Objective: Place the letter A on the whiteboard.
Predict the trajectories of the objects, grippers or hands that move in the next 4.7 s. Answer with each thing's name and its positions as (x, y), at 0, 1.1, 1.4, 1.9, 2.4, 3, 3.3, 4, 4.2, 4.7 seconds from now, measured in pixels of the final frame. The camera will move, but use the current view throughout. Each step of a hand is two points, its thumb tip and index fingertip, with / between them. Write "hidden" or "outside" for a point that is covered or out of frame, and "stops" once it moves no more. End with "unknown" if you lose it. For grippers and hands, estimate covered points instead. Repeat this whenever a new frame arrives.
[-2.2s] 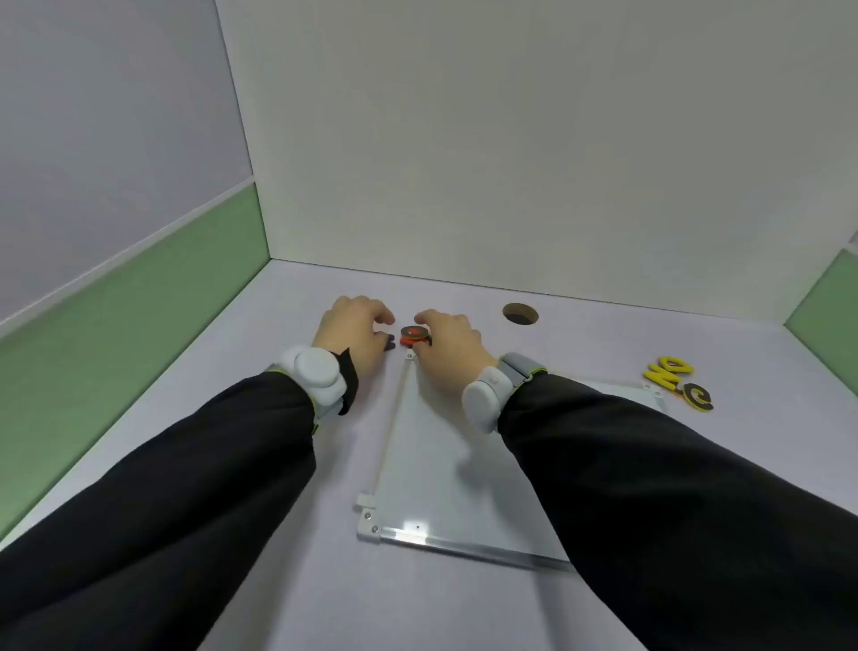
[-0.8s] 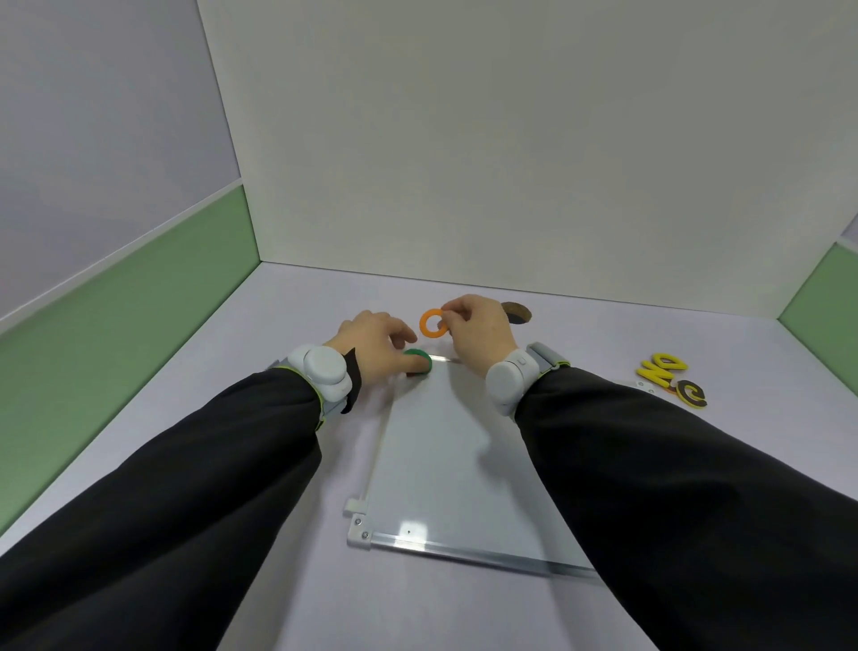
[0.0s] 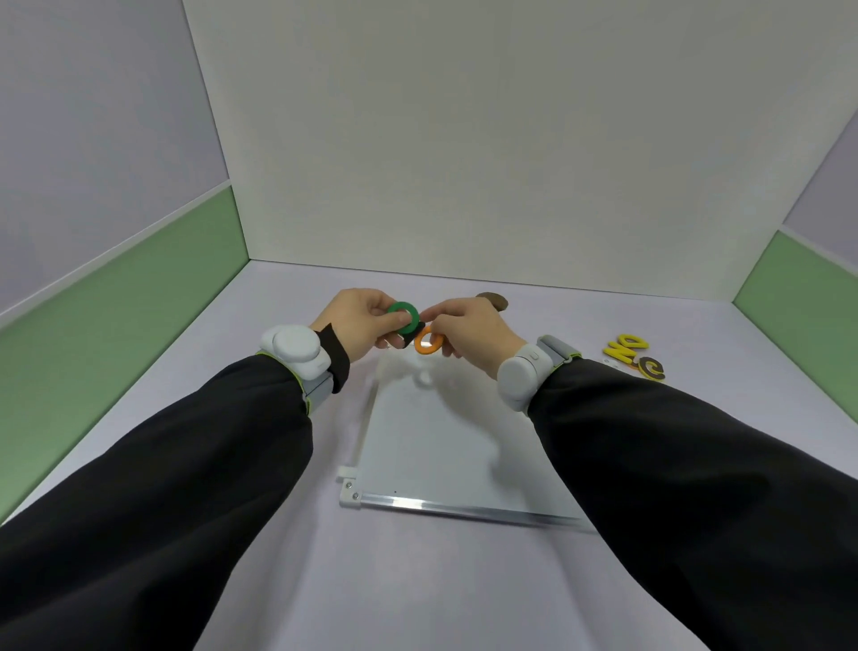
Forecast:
red letter A: (412, 336) (397, 350) (382, 346) (411, 335) (420, 345) (418, 338) (419, 350) (408, 362) stops
orange letter O: (429, 341) (421, 354) (432, 331) (445, 330) stops
green letter O: (404, 318) (341, 370) stops
left hand: (406, 314)/(401, 319) (394, 334)/(392, 344) (375, 337)/(368, 355) (400, 342)/(401, 340) (398, 338)/(408, 329) (403, 330)/(413, 331) (410, 332)/(411, 325) (397, 364)/(398, 369) stops
right hand: (444, 327)/(422, 322) (402, 332)/(408, 342) (437, 320)/(430, 314) (464, 308)/(450, 305) (424, 340)/(422, 345) (431, 325)/(431, 323) (425, 345)/(424, 328) (416, 356)/(410, 351) (415, 361)/(410, 351) (416, 365)/(409, 357)

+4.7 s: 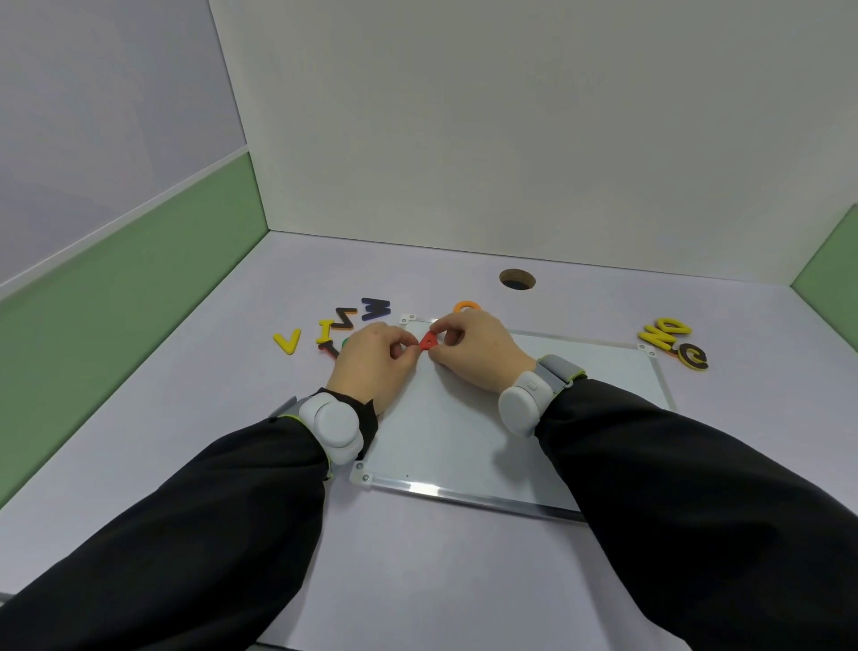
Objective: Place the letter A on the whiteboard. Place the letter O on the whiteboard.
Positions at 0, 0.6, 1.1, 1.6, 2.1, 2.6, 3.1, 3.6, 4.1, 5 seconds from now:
orange letter O: (466, 307) (466, 307) (468, 307) (469, 307) (473, 300) (475, 309) (476, 347) stops
left hand: (417, 340)/(418, 343) (415, 341)/(419, 343) (402, 322)/(411, 324) (463, 297)/(454, 299) (464, 300)/(459, 292) (463, 298)/(462, 299) (466, 350)/(468, 349) (469, 375)/(464, 369) (471, 376)/(462, 372) (470, 380)/(462, 351)
right hand: (434, 345)/(428, 336) (434, 345)/(429, 334) (466, 308)/(454, 296) (485, 305)/(482, 293) (481, 300)/(484, 282) (480, 301)/(481, 302) (483, 335)/(480, 335) (477, 338)/(473, 338) (490, 334)/(473, 329) (478, 347)/(476, 336)

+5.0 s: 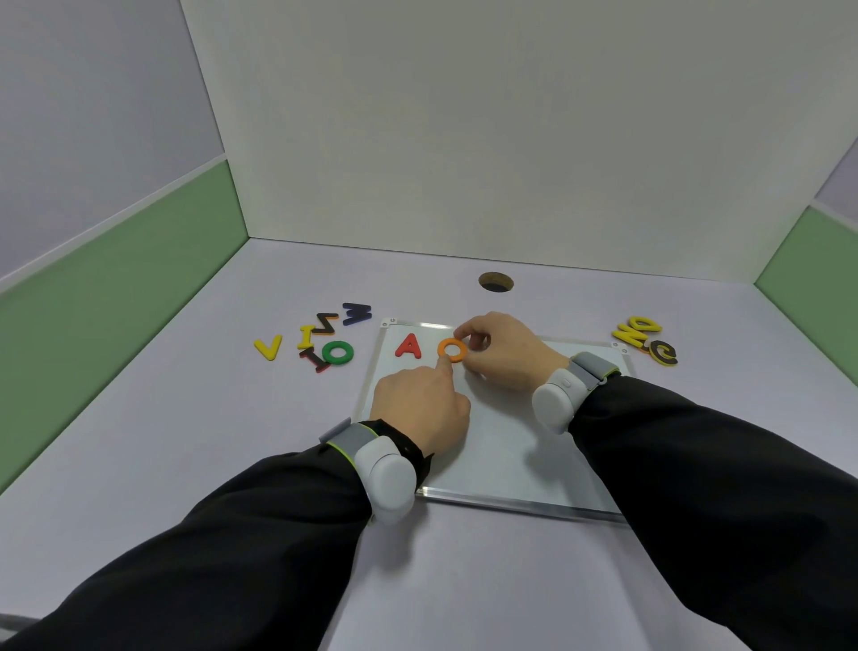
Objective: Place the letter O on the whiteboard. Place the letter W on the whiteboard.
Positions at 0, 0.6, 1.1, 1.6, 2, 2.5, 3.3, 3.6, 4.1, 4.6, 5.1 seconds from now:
blue letter W: (357, 313) (357, 313) (357, 313) (357, 313) (357, 313) (357, 313) (368, 297) (394, 291) (448, 289) (495, 329) (504, 347)
left hand: (449, 381)/(442, 353) (447, 379)/(442, 343) (450, 381)/(445, 339) (447, 381)/(444, 339) (449, 377)/(445, 361) (398, 325)/(397, 322) (363, 288)/(359, 297) (390, 278)/(401, 266) (428, 288)/(422, 280) (476, 317)/(481, 305) (498, 371)/(501, 351)
right hand: (457, 348)/(455, 338) (452, 348)/(455, 341) (455, 349)/(459, 340) (456, 350)/(458, 340) (464, 343)/(463, 333) (478, 317)/(463, 312) (401, 308)/(391, 293) (405, 288)/(408, 273) (460, 287)/(462, 265) (517, 317)/(511, 315) (522, 334)/(516, 332)

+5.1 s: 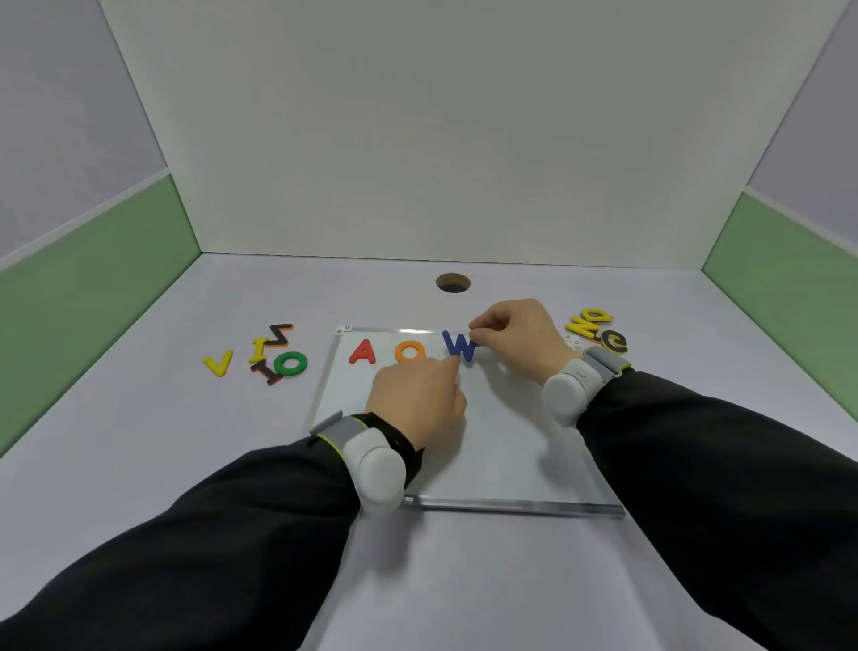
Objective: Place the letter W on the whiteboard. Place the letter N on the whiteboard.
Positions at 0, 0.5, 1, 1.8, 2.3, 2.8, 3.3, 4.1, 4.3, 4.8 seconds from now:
yellow letter N: (582, 328) (582, 328) (582, 328) (582, 328) (582, 328) (582, 328) (582, 328) (586, 323) (588, 308) (554, 331)
left hand: (452, 371)/(457, 351) (453, 386)/(445, 378) (455, 380)/(448, 347) (454, 382)/(447, 345) (456, 381)/(447, 362) (485, 350)/(474, 357) (550, 321)/(540, 320) (575, 321)/(569, 326) (569, 298)/(570, 302) (533, 311)/(540, 313)
right hand: (477, 333)/(471, 331) (473, 339)/(469, 341) (474, 340)/(469, 343) (490, 338)/(471, 341) (490, 337)/(472, 338) (546, 324)/(527, 316) (609, 324)/(586, 300) (596, 322)/(578, 320) (608, 319)/(578, 312) (562, 313)/(550, 312)

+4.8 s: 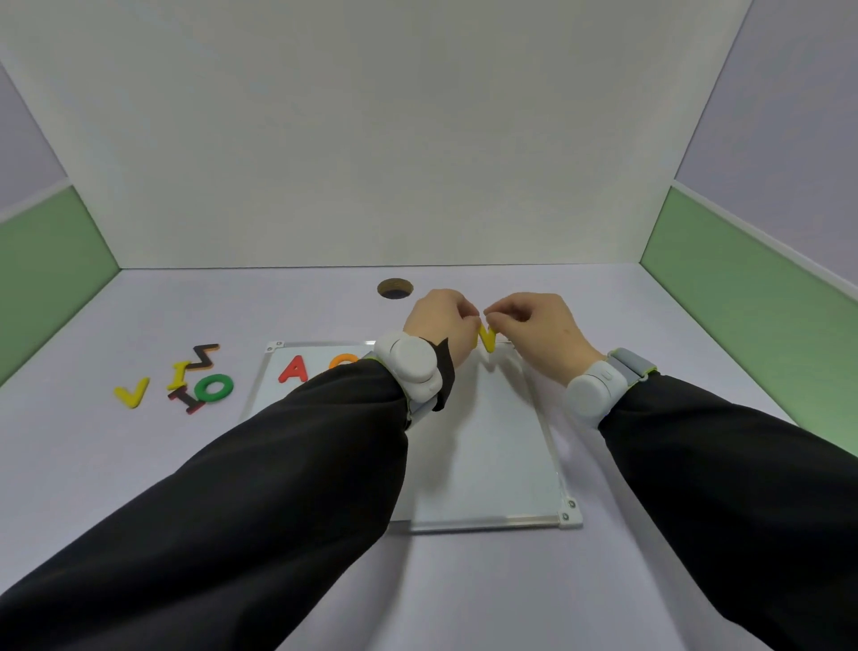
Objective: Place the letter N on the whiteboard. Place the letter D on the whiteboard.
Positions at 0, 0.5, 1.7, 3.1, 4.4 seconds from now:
yellow letter N: (487, 337) (446, 366) stops
left hand: (466, 317)/(475, 318) (422, 349)/(428, 340) (439, 389)/(430, 381) (443, 382)/(430, 395) (528, 322)/(525, 324)
right hand: (495, 317)/(485, 316) (458, 351)/(458, 345) (456, 349)/(448, 346) (475, 343)/(464, 334) (547, 313)/(539, 303)

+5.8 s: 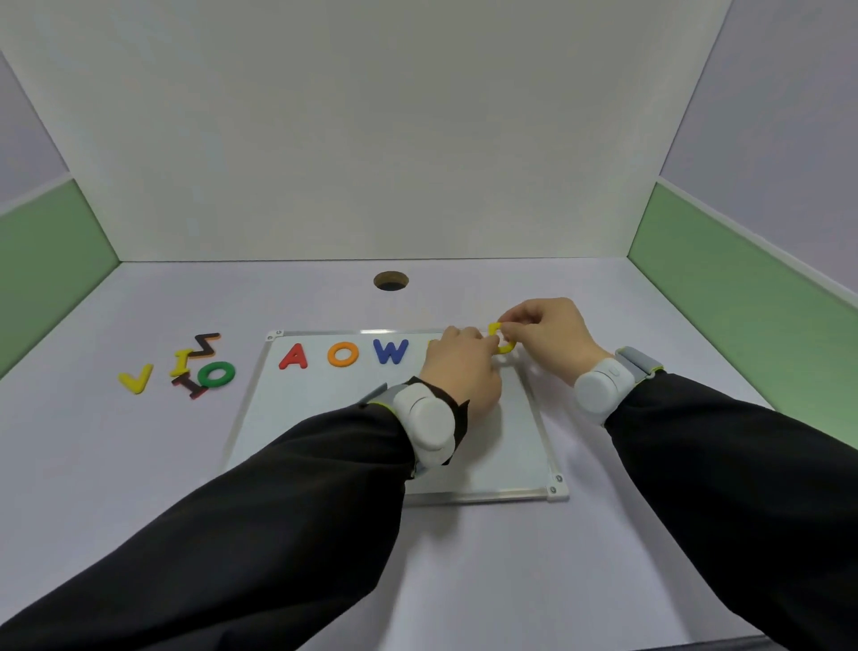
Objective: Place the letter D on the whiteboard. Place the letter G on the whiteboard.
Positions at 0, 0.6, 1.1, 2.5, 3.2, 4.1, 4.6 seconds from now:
yellow letter D: (501, 337) (490, 350) (485, 348) hidden hidden (484, 354) (484, 354)
yellow letter G with dark back: (544, 330) (544, 330) (544, 330) (544, 330) (556, 321) (513, 317) (437, 340)
left hand: (487, 361)/(489, 346) (486, 379)/(474, 382) (489, 374)/(478, 367) (501, 327)/(496, 335) (537, 314)/(543, 309) (505, 313)/(505, 300) (427, 319)/(429, 330)
right hand: (507, 329)/(501, 326) (496, 340)/(493, 341) (490, 339)/(489, 343) (547, 330)/(545, 311) (550, 331)/(547, 307) (526, 318)/(522, 313) (452, 324)/(452, 327)

